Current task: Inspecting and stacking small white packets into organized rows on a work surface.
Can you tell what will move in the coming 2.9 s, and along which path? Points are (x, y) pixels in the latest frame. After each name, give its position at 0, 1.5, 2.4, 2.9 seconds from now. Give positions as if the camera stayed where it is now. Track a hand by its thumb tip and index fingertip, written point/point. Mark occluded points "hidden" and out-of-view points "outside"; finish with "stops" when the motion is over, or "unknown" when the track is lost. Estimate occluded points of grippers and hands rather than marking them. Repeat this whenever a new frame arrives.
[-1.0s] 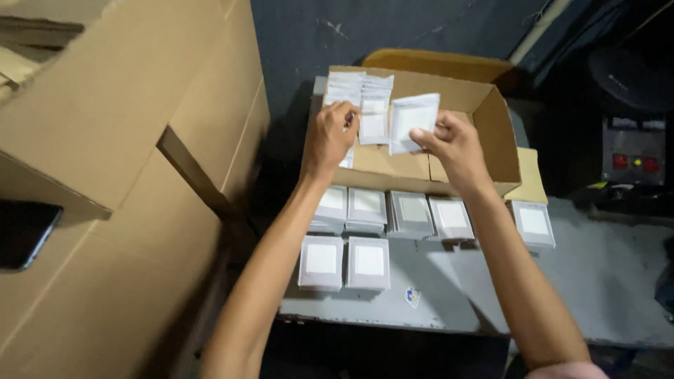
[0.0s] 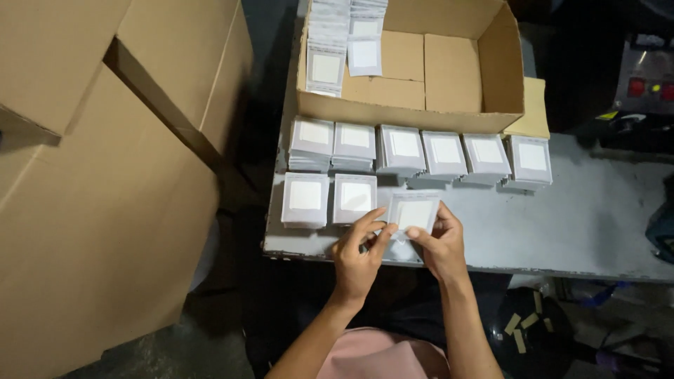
small bunch of white packets: (414, 214) (404, 236) (402, 228) (408, 215)
left hand: (394, 224)/(383, 208) (395, 232)/(387, 231) (390, 230)/(375, 245) (390, 227)/(379, 239)
right hand: (402, 229)/(415, 209) (409, 220)/(409, 224) (421, 214)/(416, 221) (414, 216)/(417, 221)

